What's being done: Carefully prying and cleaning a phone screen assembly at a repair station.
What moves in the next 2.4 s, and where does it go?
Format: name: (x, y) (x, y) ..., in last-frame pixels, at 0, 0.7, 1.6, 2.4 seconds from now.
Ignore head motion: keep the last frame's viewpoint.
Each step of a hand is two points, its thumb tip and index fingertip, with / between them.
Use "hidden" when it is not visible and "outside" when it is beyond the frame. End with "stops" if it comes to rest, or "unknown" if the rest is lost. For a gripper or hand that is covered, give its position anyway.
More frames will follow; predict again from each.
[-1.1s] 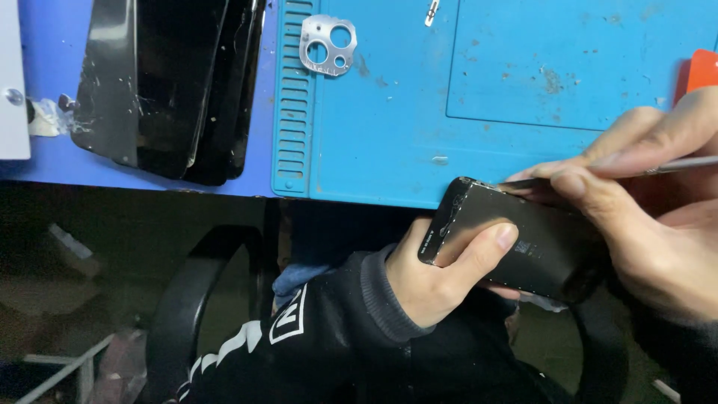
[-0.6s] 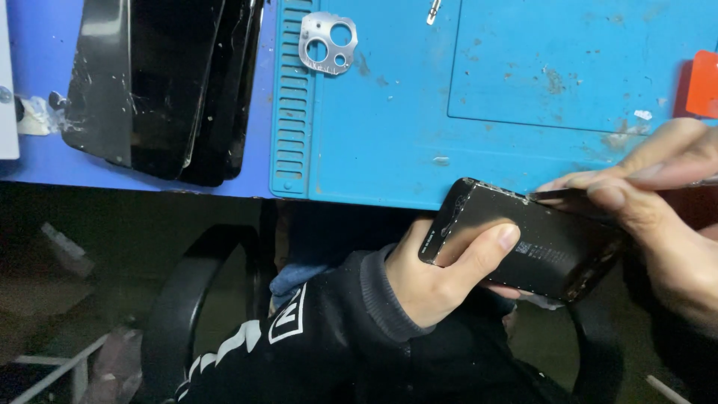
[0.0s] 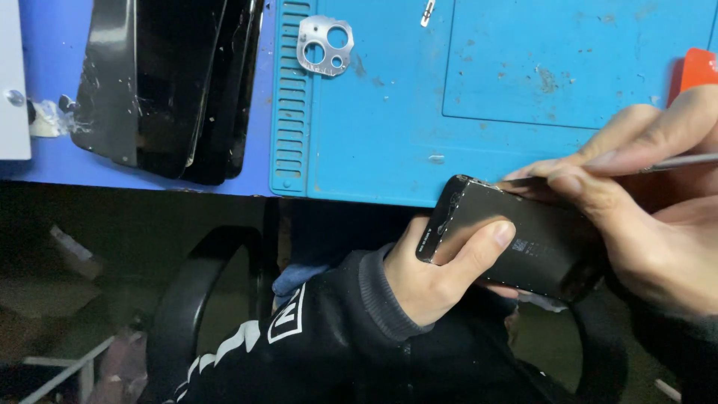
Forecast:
thin metal scraping tool: (620, 171) (642, 181) (638, 184) (621, 173)
right hand: (562, 169)/(543, 170) (578, 186)/(540, 195) (577, 181)/(553, 189) (568, 162)/(569, 171)

